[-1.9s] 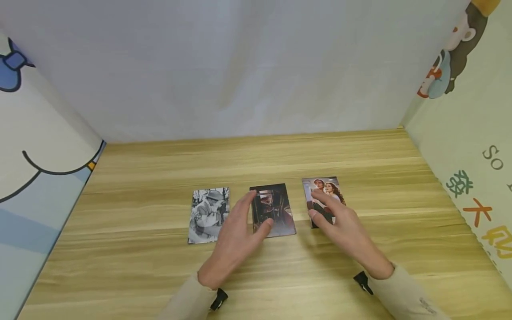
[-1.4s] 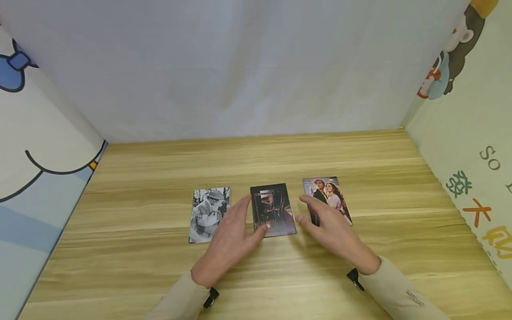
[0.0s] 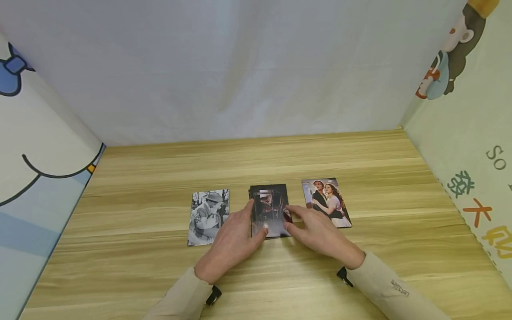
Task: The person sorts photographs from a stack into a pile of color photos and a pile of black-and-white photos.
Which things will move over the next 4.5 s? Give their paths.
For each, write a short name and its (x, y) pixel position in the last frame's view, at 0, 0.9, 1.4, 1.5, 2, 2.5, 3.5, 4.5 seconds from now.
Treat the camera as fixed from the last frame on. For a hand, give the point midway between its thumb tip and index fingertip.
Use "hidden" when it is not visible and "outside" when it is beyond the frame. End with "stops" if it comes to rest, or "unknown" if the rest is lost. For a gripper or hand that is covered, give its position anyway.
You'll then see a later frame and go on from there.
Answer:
dark color photo of an interior with a person in red: (270, 212) (270, 205) (270, 203) (270, 201) (273, 199) (279, 197) (293, 192) (309, 190)
left hand: (256, 211) (248, 208) (247, 207) (247, 207) (251, 209) (255, 206) (268, 198) (283, 197)
right hand: (281, 211) (287, 205) (290, 203) (290, 203) (292, 202) (297, 200) (310, 195) (324, 193)

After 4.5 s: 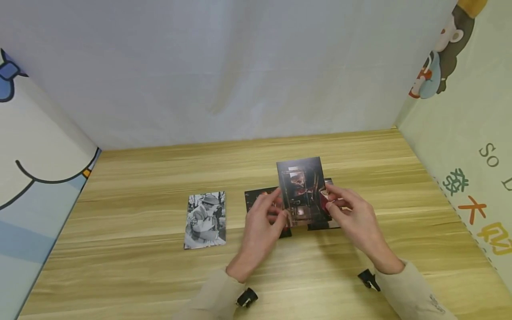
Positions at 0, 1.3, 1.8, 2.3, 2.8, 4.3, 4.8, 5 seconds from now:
dark color photo of an interior with a person in red: (304, 190) (321, 191) (323, 192) (323, 194) (323, 195) (322, 201) stops
left hand: (279, 198) (297, 197) (298, 199) (298, 201) (298, 201) (300, 205) stops
right hand: (319, 193) (335, 192) (337, 193) (336, 195) (336, 197) (334, 201) stops

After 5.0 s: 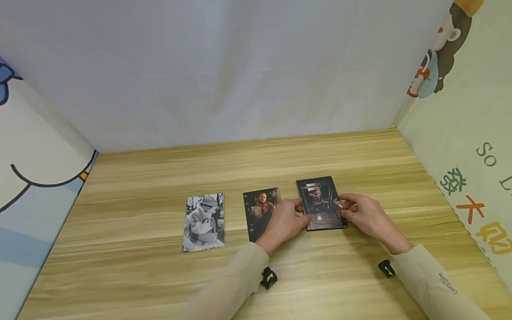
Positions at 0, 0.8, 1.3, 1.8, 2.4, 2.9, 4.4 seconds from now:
left hand: (299, 205) (300, 209) (300, 202) (290, 202) (268, 205) (252, 210) (251, 216)
right hand: (332, 202) (330, 202) (330, 194) (320, 193) (304, 200) (290, 208) (277, 215)

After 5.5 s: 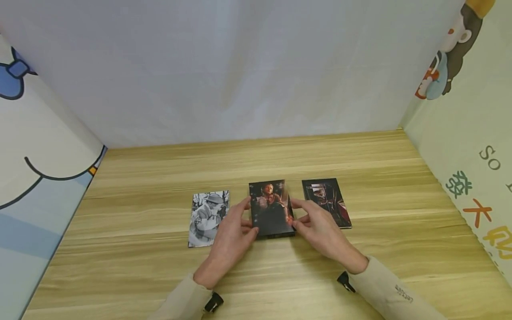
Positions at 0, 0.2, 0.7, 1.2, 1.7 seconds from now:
dark color photo of an embracing couple: (270, 207) (270, 205) (270, 205) (274, 201) (280, 199)
right hand: (287, 209) (288, 207) (290, 207) (292, 206) (298, 204)

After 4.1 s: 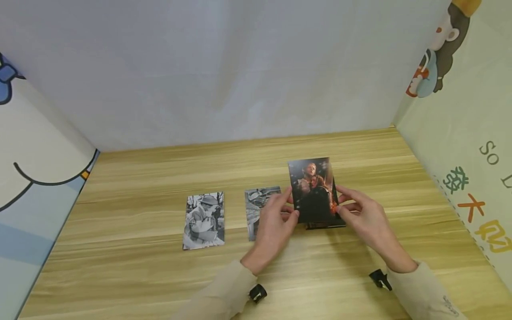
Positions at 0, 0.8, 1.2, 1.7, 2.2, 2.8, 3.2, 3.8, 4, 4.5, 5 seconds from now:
dark color photo of an embracing couple: hidden (316, 191) (319, 192) (321, 194) (319, 197) (317, 201) stops

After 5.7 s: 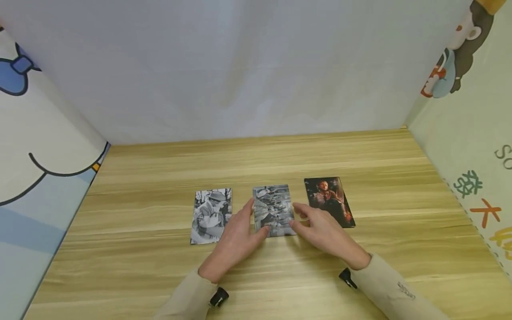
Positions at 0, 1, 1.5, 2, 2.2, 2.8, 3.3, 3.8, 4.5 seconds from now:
black-and-white photo of a crowd: (274, 211) (275, 208) (276, 205) (274, 203) (273, 203) (264, 203) (257, 201) (244, 202) (227, 200)
left hand: (258, 209) (257, 208) (253, 207) (253, 207) (252, 206) (241, 204) (233, 204) (222, 204) (205, 200)
right hand: (287, 209) (289, 208) (291, 206) (290, 205) (288, 205) (280, 206) (274, 204) unknown

